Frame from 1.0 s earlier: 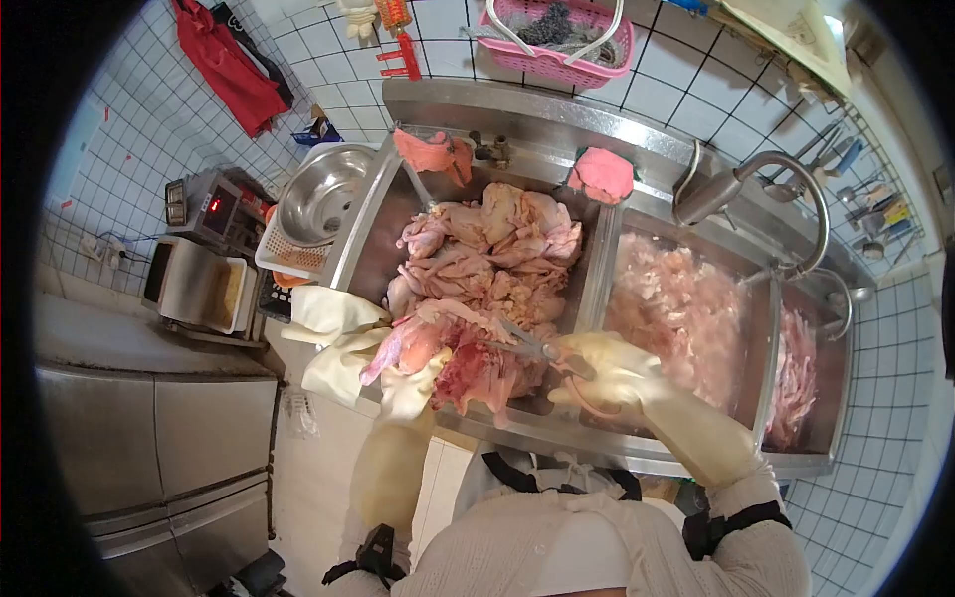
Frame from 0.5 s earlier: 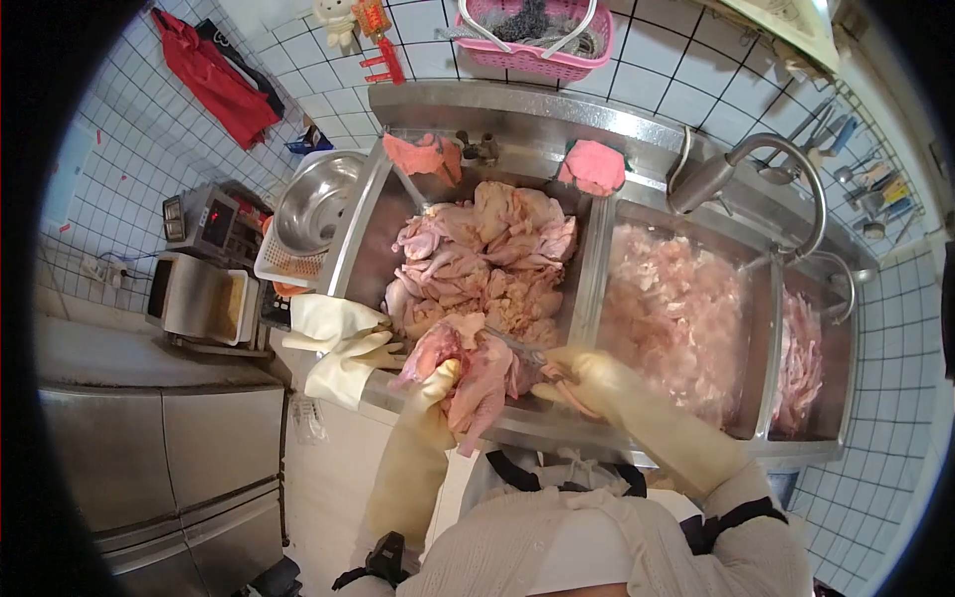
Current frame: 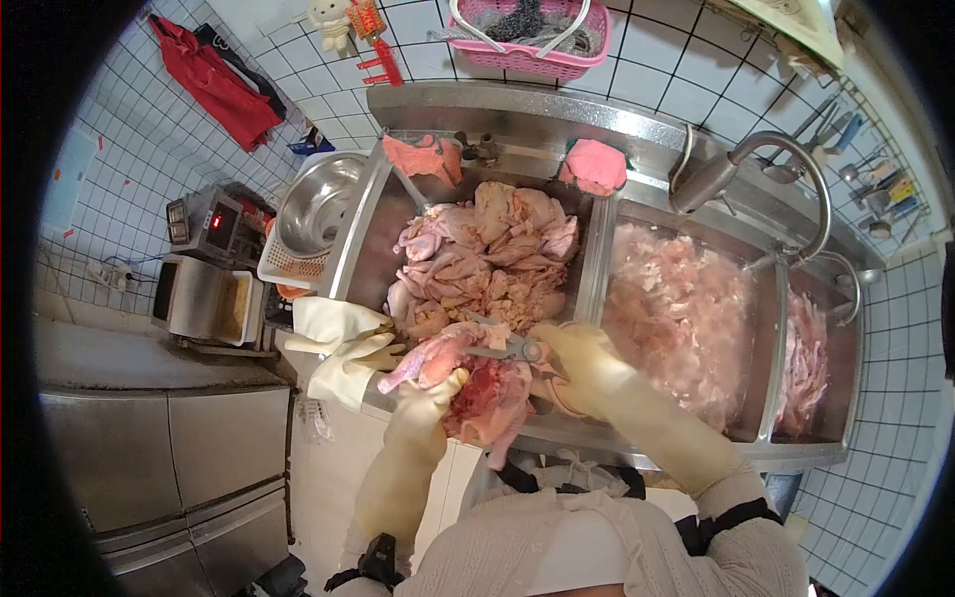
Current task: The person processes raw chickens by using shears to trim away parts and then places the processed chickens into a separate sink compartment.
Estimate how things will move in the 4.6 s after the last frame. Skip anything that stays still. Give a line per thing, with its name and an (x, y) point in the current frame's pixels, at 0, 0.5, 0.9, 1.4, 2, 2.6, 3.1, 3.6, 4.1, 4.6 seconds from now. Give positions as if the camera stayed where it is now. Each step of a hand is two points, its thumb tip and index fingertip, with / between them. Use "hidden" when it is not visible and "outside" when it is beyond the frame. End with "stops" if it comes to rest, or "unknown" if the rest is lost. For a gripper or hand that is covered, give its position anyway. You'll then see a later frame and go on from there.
raw chicken carcass: (470, 385) (439, 381) (424, 369) (445, 381) (413, 364) (431, 383) (429, 391) (463, 420) (442, 383) (437, 400)
pink-handled kitchen shears: (528, 352) (535, 344) (518, 390) (524, 386) (517, 360) (521, 397) (522, 360) (520, 392) (482, 371) (517, 298)
left hand: (458, 372)/(455, 346) (435, 372)/(423, 346) (417, 361)/(405, 343) (436, 376)/(442, 339) (406, 359)/(391, 325) (415, 378)/(420, 337) (425, 388)/(429, 354) (465, 408)/(475, 377) (434, 389)/(420, 356) (427, 405)/(411, 373)
right hand: (539, 374)/(546, 350) (529, 344)/(530, 345) (522, 428)/(521, 391) (525, 411)/(534, 395) (514, 383)/(510, 386) (543, 419)/(530, 384) (519, 388)/(510, 382) (534, 413)/(520, 370) (485, 380)/(472, 379) (507, 294)/(497, 314)

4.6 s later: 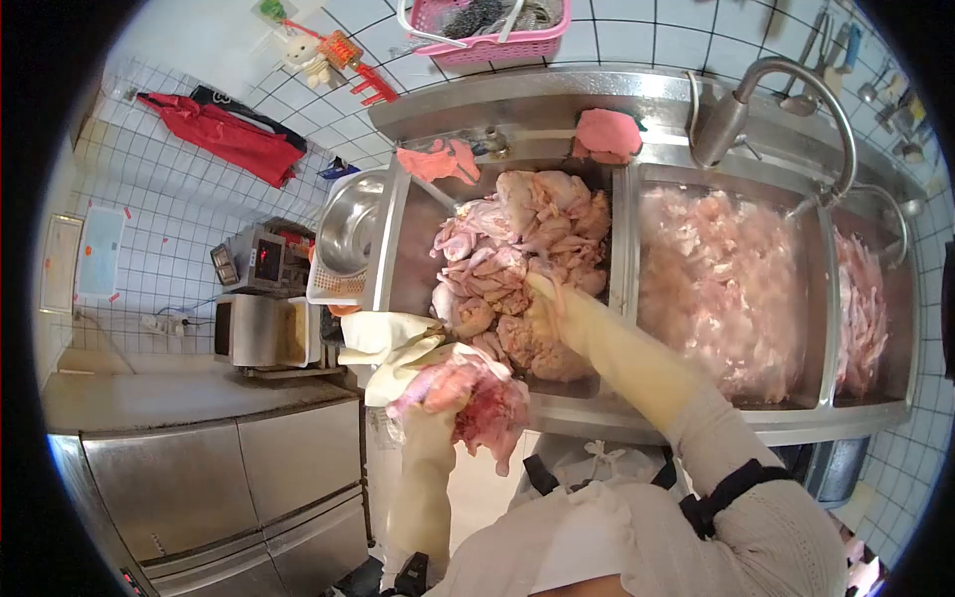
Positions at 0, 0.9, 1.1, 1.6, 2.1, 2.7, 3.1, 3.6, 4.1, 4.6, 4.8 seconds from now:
raw chicken carcass: (470, 396) (462, 396) (468, 399) (497, 409) (480, 392) (500, 384) (497, 369) (501, 372) (474, 392) stops
pink-handled kitchen shears: (546, 284) (537, 366) (538, 360) (573, 296) (588, 363) (607, 376) (598, 399) (579, 367) (546, 366) (568, 308) (557, 324)
left hand: (459, 402)/(445, 372) (451, 388)/(462, 357) (461, 393)/(475, 362) (495, 402)/(505, 380) (472, 381)/(467, 353) (483, 388)/(463, 360) (505, 380)/(473, 351) (505, 377)/(474, 356) (464, 404)/(437, 379) (461, 409)/(444, 391) (459, 400)/(442, 382)
right hand: (535, 282)/(530, 303) (553, 402)/(545, 360) (553, 387)/(549, 346) (561, 325)/(565, 320) (603, 388)/(596, 358) (623, 407)/(619, 382) (612, 426)/(586, 435) (584, 357)/(565, 381) (572, 396)/(569, 367) (555, 335)/(559, 334) (548, 331)/(549, 341)

